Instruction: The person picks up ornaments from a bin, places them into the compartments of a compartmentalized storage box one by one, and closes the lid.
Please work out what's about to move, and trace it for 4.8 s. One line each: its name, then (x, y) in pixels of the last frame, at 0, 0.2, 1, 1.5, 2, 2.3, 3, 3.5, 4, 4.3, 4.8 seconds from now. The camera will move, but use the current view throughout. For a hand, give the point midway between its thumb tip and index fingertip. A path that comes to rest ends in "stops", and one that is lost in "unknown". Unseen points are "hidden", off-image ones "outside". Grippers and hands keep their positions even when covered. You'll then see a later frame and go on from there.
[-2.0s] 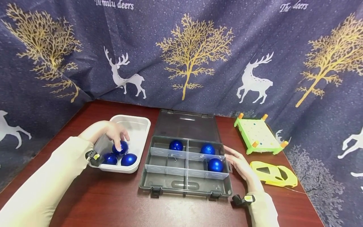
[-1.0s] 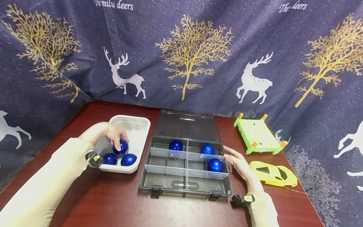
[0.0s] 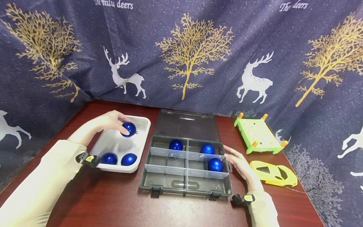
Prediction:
shiny blue ball ornament: (128, 129) (131, 123) (158, 119) (178, 127) (189, 140) (192, 146) (194, 157) (196, 159) stops
left hand: (128, 129) (132, 122) (158, 118) (178, 126) (190, 140) (194, 146) (197, 158) (199, 162) stops

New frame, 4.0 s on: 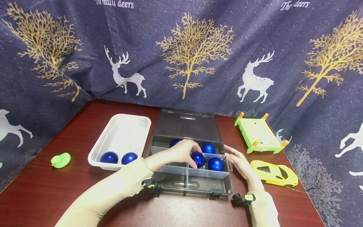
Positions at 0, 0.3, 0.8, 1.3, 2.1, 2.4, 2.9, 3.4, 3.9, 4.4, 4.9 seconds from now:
left hand: (198, 161) (199, 162) (199, 163) (198, 164) (198, 162) (195, 158) (171, 144) (145, 134) (136, 138) (132, 151) (129, 155)

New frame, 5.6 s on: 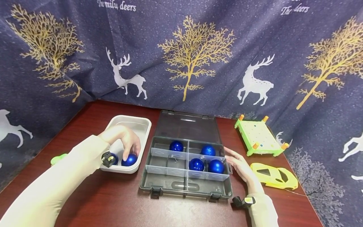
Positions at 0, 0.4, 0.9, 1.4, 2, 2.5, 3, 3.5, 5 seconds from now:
matte blue ball ornament: (129, 160) (129, 161) (129, 161) (128, 162) (129, 157) (129, 148) (129, 144) (137, 131) (178, 152)
left hand: (129, 159) (129, 160) (129, 161) (130, 162) (129, 156) (129, 149) (129, 143) (138, 130) (178, 152)

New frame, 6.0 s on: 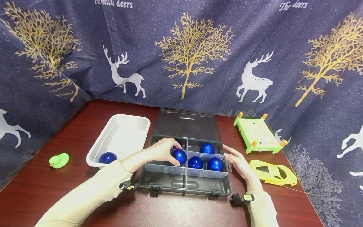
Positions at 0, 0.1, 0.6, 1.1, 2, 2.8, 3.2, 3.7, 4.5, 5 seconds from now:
left hand: (180, 159) (180, 159) (180, 160) (181, 161) (180, 161) (177, 155) (165, 148) (139, 140) (118, 155) (113, 159)

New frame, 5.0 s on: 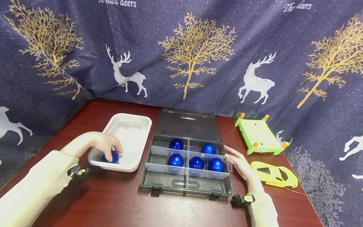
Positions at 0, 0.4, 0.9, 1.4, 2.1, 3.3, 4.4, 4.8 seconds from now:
shiny blue ball ornament: (111, 158) (111, 158) (111, 157) (116, 147) (133, 129) (151, 141) (155, 152) (155, 154)
left hand: (114, 158) (113, 159) (113, 158) (118, 147) (134, 128) (152, 140) (157, 154) (158, 156)

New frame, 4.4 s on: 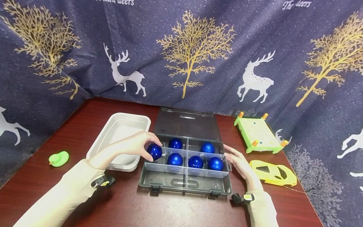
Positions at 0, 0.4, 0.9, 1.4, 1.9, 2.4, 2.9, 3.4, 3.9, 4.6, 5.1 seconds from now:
shiny blue ball ornament: (154, 152) (154, 154) (154, 155) (155, 156) (156, 157) stops
left hand: (156, 154) (157, 156) (157, 156) (158, 157) (159, 157) (159, 157) (160, 156) (164, 138) (165, 107) (165, 113) (165, 117)

